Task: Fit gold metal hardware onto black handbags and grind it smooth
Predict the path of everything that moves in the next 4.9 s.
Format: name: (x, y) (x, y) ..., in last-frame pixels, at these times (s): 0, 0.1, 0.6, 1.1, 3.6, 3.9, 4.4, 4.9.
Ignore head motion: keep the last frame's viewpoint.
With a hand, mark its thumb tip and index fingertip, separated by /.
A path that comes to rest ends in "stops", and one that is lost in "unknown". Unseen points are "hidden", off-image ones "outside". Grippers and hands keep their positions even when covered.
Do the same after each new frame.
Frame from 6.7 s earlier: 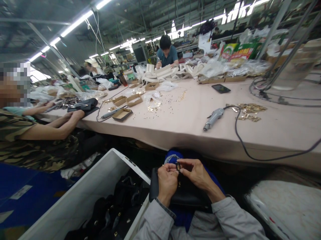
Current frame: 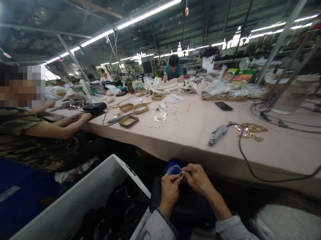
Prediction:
black handbag: (185, 203) (184, 202) (184, 201) (184, 202) (176, 193) (189, 205) stops
gold metal clasp: (181, 177) (182, 177) (182, 176) (183, 177) (184, 176) (187, 179) stops
left hand: (180, 179)/(183, 175) (180, 180)/(183, 175) (180, 179)/(183, 174) (180, 179)/(183, 175) (182, 181)/(186, 178) (184, 182)/(188, 180) (184, 183)/(186, 178) (187, 183)/(188, 178)
right hand: (185, 171)/(182, 176) (185, 172)/(182, 176) (186, 172)/(183, 177) (186, 173)/(183, 178) (187, 175)/(183, 173) (190, 180)/(184, 173) (191, 180)/(186, 175) (193, 182)/(189, 177)

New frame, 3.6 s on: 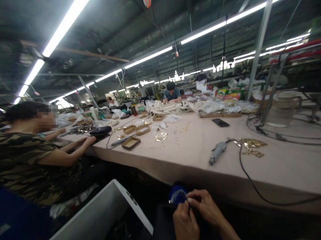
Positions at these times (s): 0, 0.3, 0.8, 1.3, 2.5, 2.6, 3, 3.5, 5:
black handbag: (181, 225) outside (195, 237) (195, 238) (193, 234) stops
gold metal clasp: (188, 201) (191, 205) (192, 203) (193, 203) (193, 201) (193, 201) (194, 201) (195, 203) (194, 199)
left hand: (186, 209)/(191, 205) (189, 210)/(193, 207) (189, 211)/(190, 204) (192, 211)/(193, 205) (189, 209)/(193, 199) (189, 209)/(193, 198) (189, 209)/(192, 198) (190, 210)/(194, 201) (191, 207)/(195, 201)
right hand: (191, 200)/(187, 198) (194, 206)/(187, 198) (195, 205)/(190, 201) (197, 208)/(192, 203) (196, 204)/(190, 197) (197, 204)/(190, 196) (196, 203)/(190, 195) (197, 205)/(192, 199) (197, 206)/(193, 198)

